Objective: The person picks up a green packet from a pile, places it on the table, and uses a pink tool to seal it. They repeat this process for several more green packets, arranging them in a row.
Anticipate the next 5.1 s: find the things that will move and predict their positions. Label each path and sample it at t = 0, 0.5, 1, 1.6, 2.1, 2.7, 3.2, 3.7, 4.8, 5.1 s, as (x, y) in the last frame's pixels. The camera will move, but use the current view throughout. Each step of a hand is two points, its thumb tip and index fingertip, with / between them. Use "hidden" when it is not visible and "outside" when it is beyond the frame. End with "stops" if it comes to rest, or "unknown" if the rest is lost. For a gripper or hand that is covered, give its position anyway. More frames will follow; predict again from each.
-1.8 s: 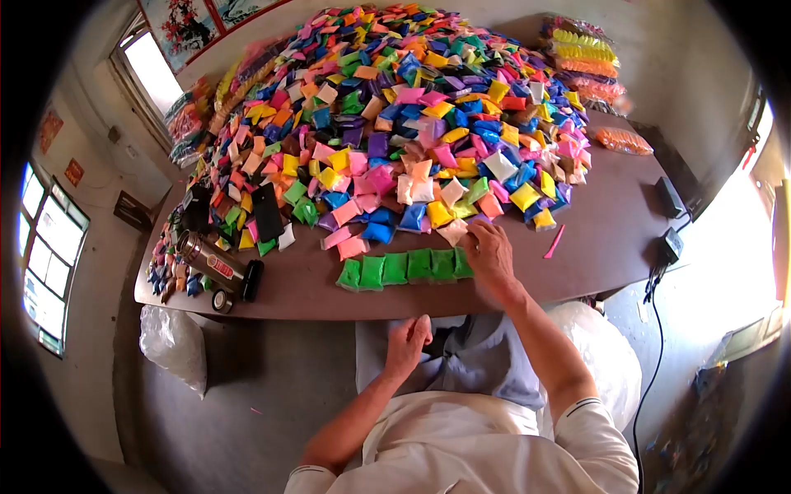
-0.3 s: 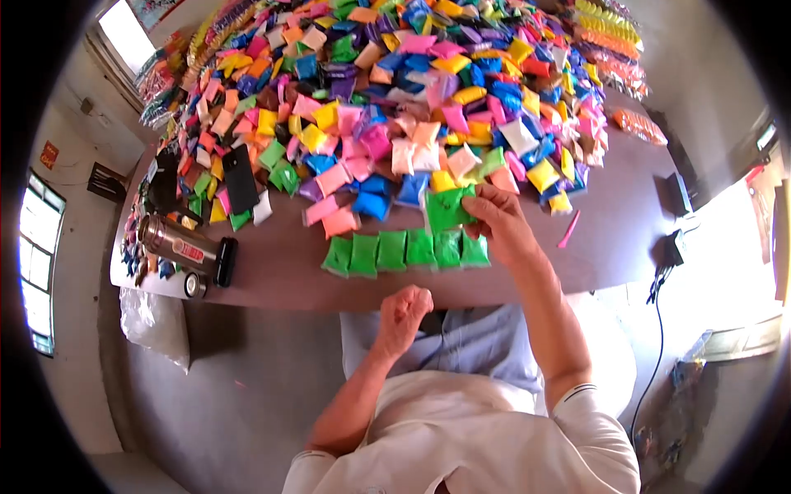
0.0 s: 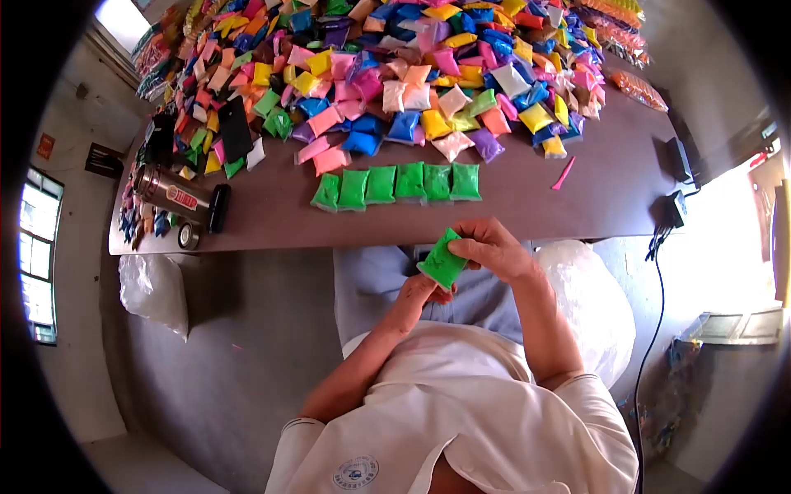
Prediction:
green packet: (442, 261) (456, 296) (465, 295) (468, 295) (467, 293) (466, 293) (462, 288) (469, 294) stops
left hand: (428, 269)/(446, 286) (435, 298)/(452, 315) (448, 299)/(456, 315) (458, 304)/(456, 322) (453, 299)/(456, 318) (453, 301)/(456, 318) (446, 295)/(454, 312) (457, 303)/(458, 317) (461, 303)/(457, 325) (460, 303)/(456, 324)
right hand: (454, 243)/(451, 251) (458, 282)/(454, 286) (465, 292)/(455, 295) (473, 278)/(462, 285) (472, 286)/(453, 286) (466, 296)/(457, 306) (463, 300)/(455, 302) (469, 294)/(464, 296) (476, 282)/(469, 287) (476, 278)/(468, 284)

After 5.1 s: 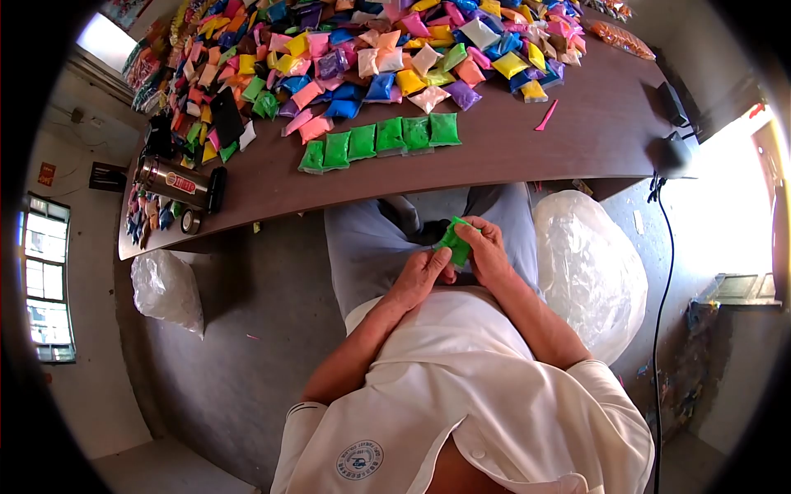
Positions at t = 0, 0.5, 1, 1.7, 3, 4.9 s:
right hand: (463, 220)/(456, 228) (469, 216)/(455, 220) (454, 234)/(444, 244) (463, 223)/(448, 235) (451, 235)/(447, 247) (452, 232)/(441, 231)

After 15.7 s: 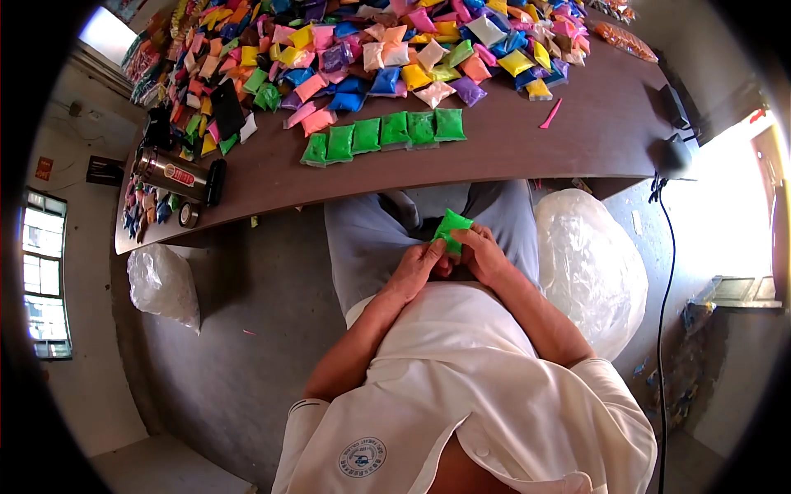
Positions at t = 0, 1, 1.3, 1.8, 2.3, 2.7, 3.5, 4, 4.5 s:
green packet: (451, 231) (453, 232) (456, 225) (478, 169) (483, 171) (480, 169) (475, 166) stops
pink plastic tool: (551, 114) (551, 114) (551, 114) (551, 114) (556, 111) (557, 113) (536, 147) (524, 157) (515, 165)
left hand: (441, 237)/(446, 260) (443, 239)/(445, 264) (447, 235)/(447, 257) (472, 176)/(475, 202) (471, 177)/(470, 205) unknown
right hand: (454, 229)/(447, 234) (461, 221)/(453, 224) (462, 218)/(458, 216) (496, 160)/(496, 154) (555, 116)/(563, 125) (562, 114)/(567, 115) (526, 145)/(523, 146) (517, 152)/(511, 158) (499, 160)/(501, 162)

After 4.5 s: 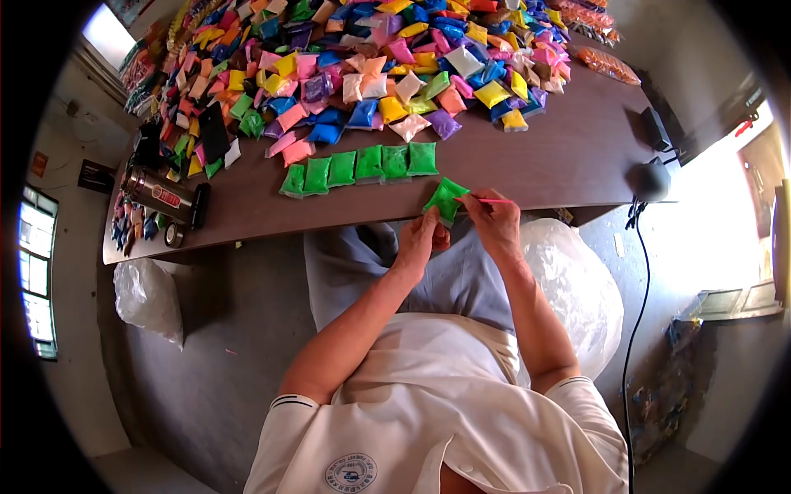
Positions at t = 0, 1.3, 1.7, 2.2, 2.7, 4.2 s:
pink plastic tool: (484, 200) (492, 178) (481, 178) (474, 177) (459, 194) (492, 181)
right hand: (469, 195)/(471, 196) (474, 176)/(480, 175) (466, 179)/(469, 179) (457, 180)/(462, 180) (444, 196)/(451, 193) (475, 181)/(479, 182)

